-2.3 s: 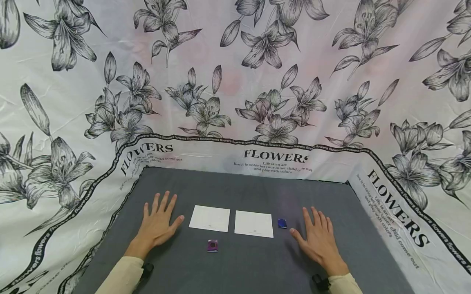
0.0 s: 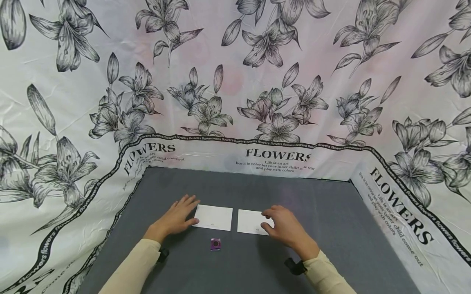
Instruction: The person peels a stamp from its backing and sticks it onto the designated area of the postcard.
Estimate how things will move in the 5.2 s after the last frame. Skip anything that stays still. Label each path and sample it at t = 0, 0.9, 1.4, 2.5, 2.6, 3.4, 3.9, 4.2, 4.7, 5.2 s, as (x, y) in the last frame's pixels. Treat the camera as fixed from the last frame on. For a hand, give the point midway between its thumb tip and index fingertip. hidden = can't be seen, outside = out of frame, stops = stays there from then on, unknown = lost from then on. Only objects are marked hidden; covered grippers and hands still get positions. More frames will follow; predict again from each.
purple stamp: (216, 244) (216, 244) (216, 244) (216, 245) (216, 245) (220, 241) (221, 235) (221, 234) (221, 232) (220, 228)
right hand: (265, 219) (241, 229) (229, 236) (226, 238) (227, 238) (230, 234) (232, 229) (231, 228) (231, 226) (230, 222)

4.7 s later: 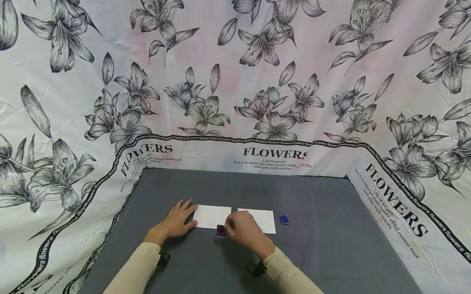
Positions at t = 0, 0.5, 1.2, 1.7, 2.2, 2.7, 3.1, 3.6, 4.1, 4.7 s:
purple stamp: (221, 231) (220, 227) (221, 224) (220, 223) (219, 222) (219, 223) (220, 223) (223, 219) stops
left hand: (201, 213) (207, 210) (221, 218) (223, 220) (223, 220) (222, 220) (223, 220) (225, 215) (227, 220) (226, 220)

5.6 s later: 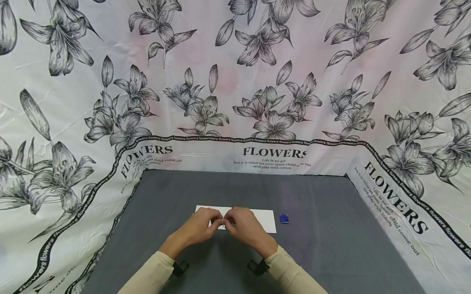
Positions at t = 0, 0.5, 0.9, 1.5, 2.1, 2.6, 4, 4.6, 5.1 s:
purple stamp: (222, 220) (221, 217) (221, 214) (218, 210) (218, 211) (219, 212) stops
white stamp backing paper: hidden hidden (226, 217) (224, 224) (218, 241) (214, 248) (217, 258) stops
left hand: (227, 222) (224, 219) (221, 217) (217, 213) (217, 214) (217, 215) stops
right hand: (228, 220) (229, 217) (233, 216) (234, 222) (229, 237) (225, 244) (229, 239) (233, 224) (230, 218)

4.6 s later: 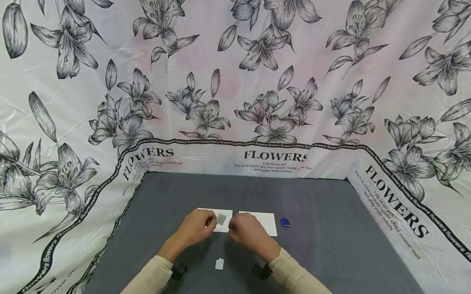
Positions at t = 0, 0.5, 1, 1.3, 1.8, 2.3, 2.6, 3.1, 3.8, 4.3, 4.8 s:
left hand: (219, 221) (221, 222) (224, 224) (225, 224) (226, 225) (226, 225) (226, 224) (226, 220) (226, 217) (226, 213) (226, 209)
right hand: (235, 229) (232, 223) (228, 224) (228, 224) (228, 224) (228, 224) (229, 222) (230, 221) (233, 216) (234, 212) (234, 208)

